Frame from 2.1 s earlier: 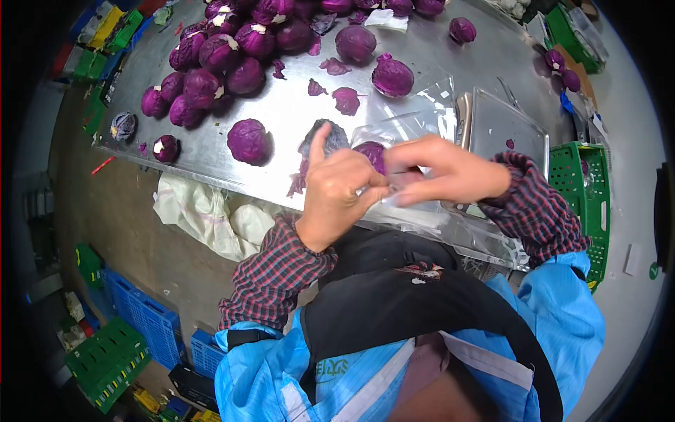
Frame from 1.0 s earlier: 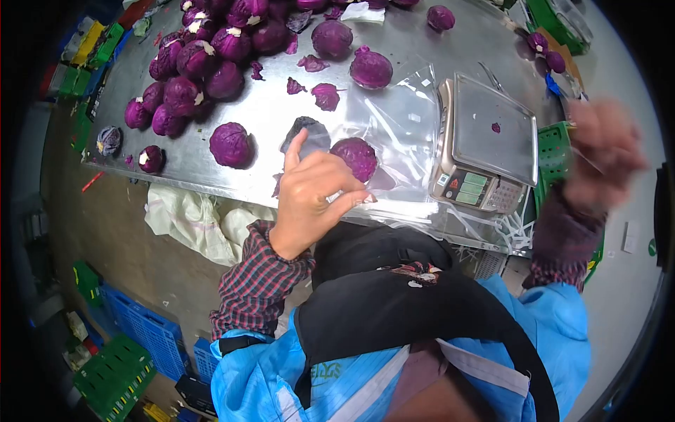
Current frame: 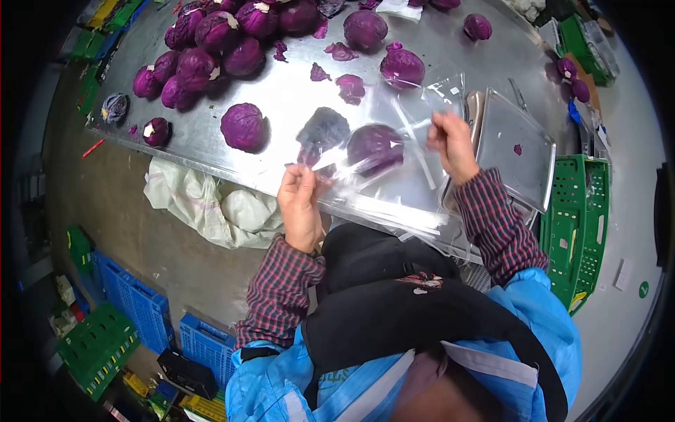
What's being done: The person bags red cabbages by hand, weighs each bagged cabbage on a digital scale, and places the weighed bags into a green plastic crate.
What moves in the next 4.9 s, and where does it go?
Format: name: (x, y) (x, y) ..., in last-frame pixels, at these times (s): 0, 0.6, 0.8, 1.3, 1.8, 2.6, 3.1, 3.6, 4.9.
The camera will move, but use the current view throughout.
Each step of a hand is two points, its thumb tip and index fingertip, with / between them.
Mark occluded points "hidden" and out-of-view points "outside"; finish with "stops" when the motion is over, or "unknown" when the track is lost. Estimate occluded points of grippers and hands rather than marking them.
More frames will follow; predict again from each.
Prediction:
red cabbage: (376, 151) (387, 169) (373, 166) (521, 166) (539, 165) (543, 163) (601, 222) (573, 217) hidden
clear plastic bag: (374, 153) (388, 175) (370, 175) (517, 162) (541, 163) (543, 160) (601, 222) (572, 215) hidden
left hand: (306, 170)/(310, 173) (384, 188)/(378, 145) (371, 170)/(365, 139) (519, 116)/(507, 128) (532, 132)/(508, 110) (533, 161)/(527, 151) (600, 207)/(606, 206) (572, 199)/(580, 185) (395, 183)/(392, 176)
right hand: (436, 118)/(433, 124) (395, 178)/(400, 145) (383, 165)/(385, 146) (542, 157)/(529, 152) (564, 177)/(554, 171) (546, 167)/(539, 145) (612, 226)/(607, 213) (580, 212)/(573, 207) (391, 60)/(412, 47)

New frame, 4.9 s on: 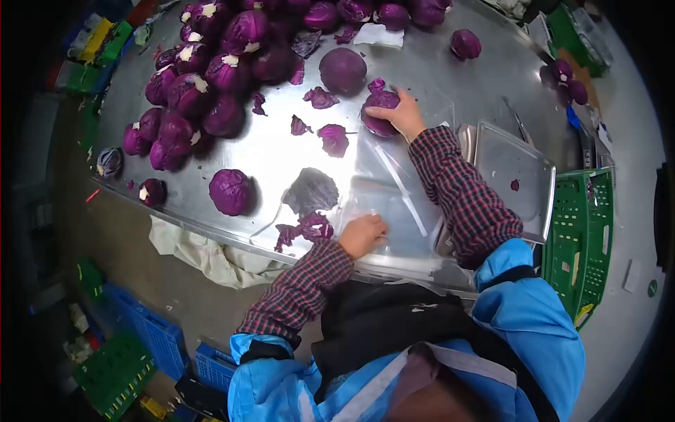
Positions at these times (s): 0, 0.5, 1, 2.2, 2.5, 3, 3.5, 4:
red cabbage: (382, 113) (505, 141) (514, 170) (514, 170) (514, 170) (514, 170) (526, 233) hidden
clear plastic bag: (390, 216) (397, 200) (412, 227) (464, 257) (518, 273) (489, 190) (515, 241) (420, 273)
left hand: (384, 239)/(382, 231) (409, 187)/(418, 183) (412, 189)/(416, 185) (458, 282)/(467, 281) (557, 224)/(546, 218) (507, 147)/(500, 146) (522, 198)/(517, 197) (399, 289)/(437, 259)
right hand: (372, 106)/(394, 85) (495, 151)/(513, 116) (438, 224)/(457, 184) (494, 242)/(495, 234) (567, 270)/(556, 233) (533, 173)/(528, 169) (556, 239)/(548, 235) (458, 277)/(454, 267)

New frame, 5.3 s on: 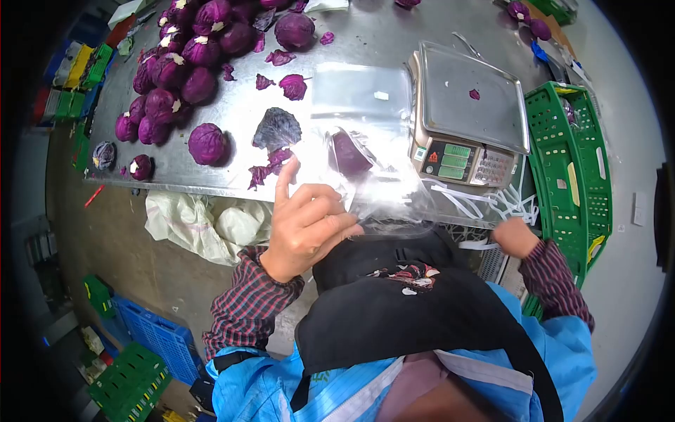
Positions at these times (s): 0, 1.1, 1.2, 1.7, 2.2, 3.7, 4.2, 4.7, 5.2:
red cabbage: (351, 153) (351, 153) (351, 153) (357, 159) (494, 100) (569, 110) (580, 149) (566, 144) hidden
clear plastic bag: (369, 179) (355, 172) (355, 179) (352, 171) (475, 99) (560, 106) (579, 146) (566, 142) hidden
clear plastic bag: hidden hidden hidden hidden hidden hidden hidden (379, 165) (365, 154)
left hand: (355, 230)/(350, 220) (300, 180)/(297, 184) (312, 173)/(298, 158) (352, 142)/(360, 141) (452, 63)/(464, 83) (564, 84)/(552, 92) (540, 109)/(532, 105) (362, 167)/(360, 161) (352, 157)/(351, 150)
right hand: (491, 233)/(491, 227) (416, 146)/(414, 154) (419, 159)/(417, 167) (388, 139)/(381, 144) (513, 108)/(494, 80) (587, 113)/(570, 97) (590, 149)/(583, 146) (587, 124)/(590, 123) (424, 124)/(418, 106)

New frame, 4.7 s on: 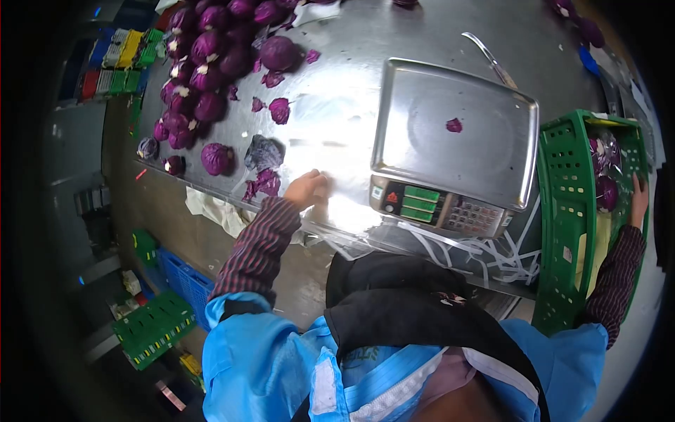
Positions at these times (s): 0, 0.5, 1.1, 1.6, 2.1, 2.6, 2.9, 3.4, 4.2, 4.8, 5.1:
red cabbage: (278, 54) (278, 54) (278, 54) (278, 54) (278, 54) (214, 101) (238, 154) (254, 175) stops
clear plastic bag: (343, 195) (331, 183) (287, 177) (245, 140) (293, 98) (217, 119) (239, 161) (234, 200) (233, 198) (221, 193) (259, 174)
left hand: (324, 196)/(323, 190) (319, 185)/(318, 179) (243, 139)/(245, 132) (204, 124)/(210, 123) (263, 51)/(267, 53) (196, 95)/(198, 99) (208, 143)/(206, 137) (233, 224)/(227, 223) (234, 216)/(223, 220) (229, 229)/(214, 225) (266, 225)/(238, 208)
right hand: (634, 173)/(639, 172) (342, 178)/(339, 158) (285, 185)/(289, 162) (229, 88)/(236, 93) (296, 33)/(297, 40) (194, 89)/(207, 94) (230, 161)/(240, 162) (218, 225)/(221, 212) (229, 231)/(227, 214) (318, 296)/(331, 283) (326, 171)/(322, 142)

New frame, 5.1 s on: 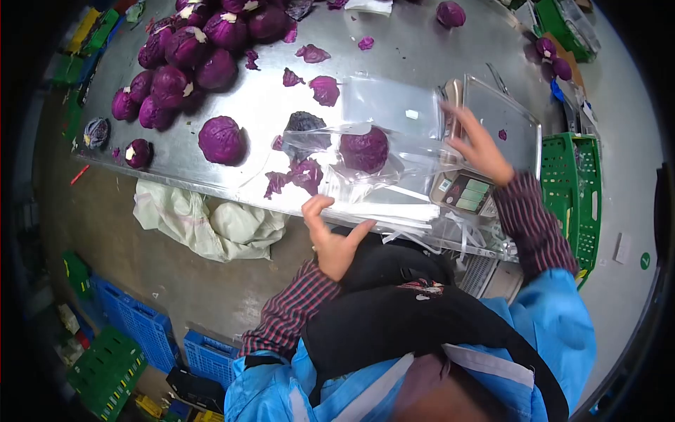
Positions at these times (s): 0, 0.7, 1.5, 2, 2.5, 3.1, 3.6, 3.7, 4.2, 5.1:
red cabbage: (364, 149) (364, 149) (424, 153) (509, 139) (511, 144) (517, 139) (589, 192) (578, 194) hidden hidden
clear plastic bag: (369, 153) (376, 170) (412, 163) (506, 138) (511, 147) (516, 144) (588, 188) (576, 193) hidden hidden
clear plastic bag: hidden hidden hidden hidden hidden hidden hidden hidden (401, 172) (321, 141)
left hand: (365, 221)/(327, 199) (323, 181)/(316, 180) (407, 114)/(422, 134) (519, 112)/(496, 101) (492, 90)/(470, 80) (512, 131)/(493, 117) (533, 191)/(529, 189) (474, 197)/(470, 191) (392, 182)/(392, 176) (237, 146)/(238, 137)
right hand: (448, 159)/(438, 131) (426, 148)/(424, 155) (454, 152)/(438, 129) (527, 138)/(510, 141) (566, 208)/(555, 201) (521, 151)/(518, 117) (592, 198)/(588, 189) (587, 200)/(581, 191) (577, 155)/(578, 145) (285, 47)/(285, 62)

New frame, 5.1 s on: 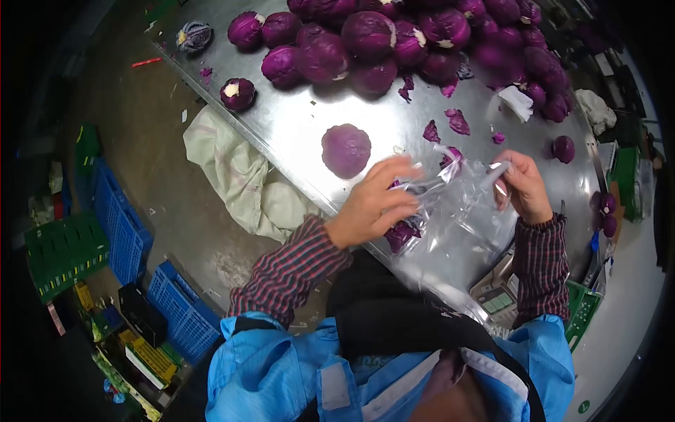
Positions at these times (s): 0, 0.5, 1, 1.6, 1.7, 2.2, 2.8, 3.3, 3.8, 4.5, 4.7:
red cabbage: (346, 150) (346, 150) (464, 200) (417, 177) (417, 177) (417, 177) hidden hidden (453, 175) (475, 253) (475, 253)
clear plastic bag: (448, 227) (358, 182) (472, 211) (426, 195) (422, 191) (399, 193) (407, 219) (419, 207) (425, 175) (441, 260) (443, 265)
red cabbage: (563, 149) (563, 149) (563, 149) (563, 149) (563, 149) (564, 157) (508, 157) (437, 179) (431, 177) (442, 265) (442, 265)
left hand: (407, 207)/(412, 200) (325, 141)/(328, 143) (449, 167)/(455, 172) (443, 199)/(450, 194) (438, 194)/(445, 189) (390, 185)/(391, 164) (429, 189)/(429, 187) (415, 211)/(412, 193) (389, 187)/(389, 168) (409, 292)/(406, 281) (412, 303)/(409, 303)
right hand: (500, 165)/(486, 171) (383, 121)/(375, 127) (551, 244)/(541, 244) (529, 166)/(522, 150) (538, 127)/(537, 123) (563, 150)/(574, 155) (541, 192)/(520, 112) (439, 188)/(460, 153) (504, 180)/(499, 172) (486, 302)/(484, 297) (484, 315)/(492, 307)

